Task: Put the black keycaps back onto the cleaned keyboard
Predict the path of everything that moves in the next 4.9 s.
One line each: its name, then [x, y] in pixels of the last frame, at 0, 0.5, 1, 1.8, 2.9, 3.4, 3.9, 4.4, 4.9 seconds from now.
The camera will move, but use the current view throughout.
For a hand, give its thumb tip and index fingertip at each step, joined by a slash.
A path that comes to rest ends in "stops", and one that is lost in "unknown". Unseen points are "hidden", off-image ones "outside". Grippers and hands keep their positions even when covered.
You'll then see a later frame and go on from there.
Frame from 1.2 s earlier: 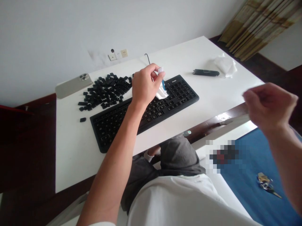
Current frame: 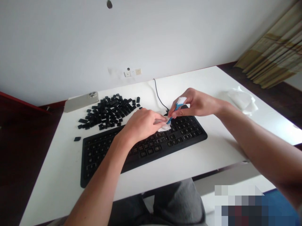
white cleaning wipe: [165, 126] [161, 125] [160, 126] [158, 125] [161, 125] [159, 125] [160, 126] [159, 125] [154, 111]
small blue brush with white bristles: [176, 111] [171, 116] [170, 115] [170, 113] [171, 115] [172, 117] [171, 118] [173, 117] [179, 97]
left hand: [164, 123]/[166, 122] [160, 116]/[160, 116] [160, 114]/[159, 116] [158, 111]/[158, 114] [163, 123]/[161, 120] [160, 121]/[161, 120] [160, 121]/[161, 120] [158, 120]/[159, 119] [152, 106]/[150, 107]
right hand: [174, 119]/[170, 117] [167, 124]/[166, 123] [169, 123]/[166, 123] [168, 122]/[165, 124] [168, 124]/[166, 126] [167, 124]/[164, 126] [166, 127]/[165, 125] [167, 124]/[164, 125] [168, 107]/[167, 107]

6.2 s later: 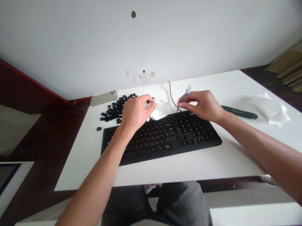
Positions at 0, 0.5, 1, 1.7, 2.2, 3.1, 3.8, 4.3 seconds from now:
white cleaning wipe: [160, 110] [164, 124] [161, 120] [162, 121] [163, 120] stops
small blue brush with white bristles: [185, 97] [184, 104] [191, 100] [174, 112] [177, 109] [177, 112] [173, 115] [176, 115]
left hand: [156, 105]/[154, 107] [164, 117]/[161, 120] [159, 111]/[156, 112] [160, 124]/[163, 125] [161, 126]/[168, 126] [160, 126]/[165, 127] [159, 122]/[162, 124] [160, 121]/[161, 124]
right hand: [177, 106]/[179, 107] [173, 111]/[174, 118] [178, 106]/[175, 112] [168, 118]/[170, 120] [171, 116]/[173, 121] [170, 119]/[173, 121] [168, 122]/[172, 125] [168, 120]/[177, 126]

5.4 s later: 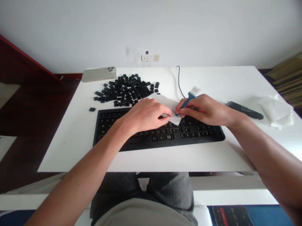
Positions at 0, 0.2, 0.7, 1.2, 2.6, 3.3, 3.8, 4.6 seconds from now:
white cleaning wipe: [169, 107] [168, 106] [169, 108] [168, 109] [168, 103] [165, 96] [167, 100] [166, 99]
small blue brush with white bristles: [186, 102] [183, 104] [178, 106] [179, 105] [184, 92] [197, 87] [202, 86] [197, 91]
left hand: [166, 117]/[171, 120] [167, 117]/[170, 119] [164, 109]/[166, 112] [162, 106]/[165, 108] [163, 111]/[166, 111] [153, 85]/[152, 90] [155, 91]/[153, 96] [154, 90]/[153, 94]
right hand: [180, 111]/[177, 115] [178, 113]/[174, 115] [175, 113]/[174, 117] [175, 113]/[174, 118] [175, 101]/[175, 105] [183, 94]/[180, 99] [185, 92]/[182, 100] [181, 96]/[178, 101]

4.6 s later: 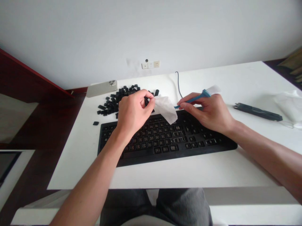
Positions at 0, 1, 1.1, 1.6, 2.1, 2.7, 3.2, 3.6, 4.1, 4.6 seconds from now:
white cleaning wipe: [165, 109] [170, 117] [170, 120] [169, 121] [171, 121] [170, 120] stops
small blue brush with white bristles: [197, 98] [199, 108] [199, 108] [190, 127] [186, 132] [187, 128] [189, 124] [189, 133] [196, 145] [192, 135]
left hand: [153, 101]/[152, 105] [165, 127]/[165, 129] [165, 131]/[165, 133] [164, 134]/[166, 137] stops
right hand: [181, 104]/[179, 109] [183, 120]/[179, 119] [183, 121]/[180, 120] [182, 138]/[175, 138] [178, 142]/[173, 142] [175, 139]/[175, 137] [176, 139]/[179, 136] [177, 143]/[177, 143] [181, 144]/[186, 151] [176, 142]/[178, 144]

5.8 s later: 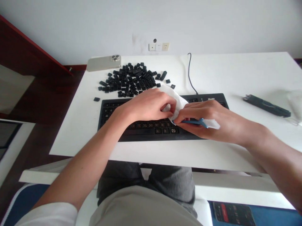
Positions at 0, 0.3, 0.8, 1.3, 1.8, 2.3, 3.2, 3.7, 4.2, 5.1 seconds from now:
white cleaning wipe: [176, 101] [177, 101] [177, 104] [178, 99] [178, 98] [177, 105] [172, 106] [169, 104] [159, 103] [151, 107]
small blue brush with white bristles: [197, 122] [197, 127] [209, 114] [221, 99] [218, 97] [221, 99] [197, 117] [193, 118] [172, 109] [159, 107]
left hand: [168, 113]/[172, 116] [169, 113]/[172, 116] [169, 113]/[172, 116] [173, 106]/[170, 107] [172, 104]/[169, 104] [173, 115]/[171, 115] [163, 97]/[168, 101] [93, 56]/[94, 62] [88, 63]/[93, 65] [92, 65]/[95, 65]
right hand: [182, 125]/[179, 128] [184, 125]/[182, 131] [186, 116]/[185, 118] [195, 99]/[192, 101] [196, 99]/[190, 100] [196, 114]/[193, 116] [185, 125]/[179, 128] [181, 125]/[174, 129] [163, 121]/[161, 124] [151, 118]/[147, 120]

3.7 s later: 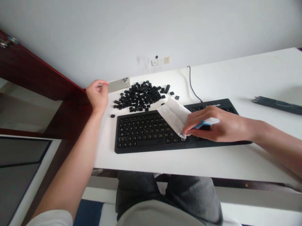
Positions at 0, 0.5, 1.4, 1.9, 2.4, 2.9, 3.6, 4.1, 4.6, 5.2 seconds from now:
white cleaning wipe: [175, 115] [166, 115] [159, 119] [152, 124] [147, 126] [148, 125] [148, 123] stops
small blue brush with white bristles: [200, 126] [178, 119] [166, 119] [160, 123] [161, 123] [156, 121] [153, 129] [153, 132] [153, 135] [155, 129]
left hand: [109, 83]/[110, 87] [105, 88]/[108, 89] [108, 88]/[110, 88] [108, 88]/[110, 88] [109, 88]/[112, 88] [110, 87]/[112, 88] [112, 86]/[114, 89] stops
right hand: [189, 133]/[183, 137] [171, 130]/[170, 133] [160, 129]/[156, 131] [146, 132]/[147, 132] [143, 128]/[141, 131] [144, 127]/[146, 124] [145, 137]/[147, 139] [145, 138]/[146, 140] [145, 139]/[147, 142] [144, 133]/[145, 134]

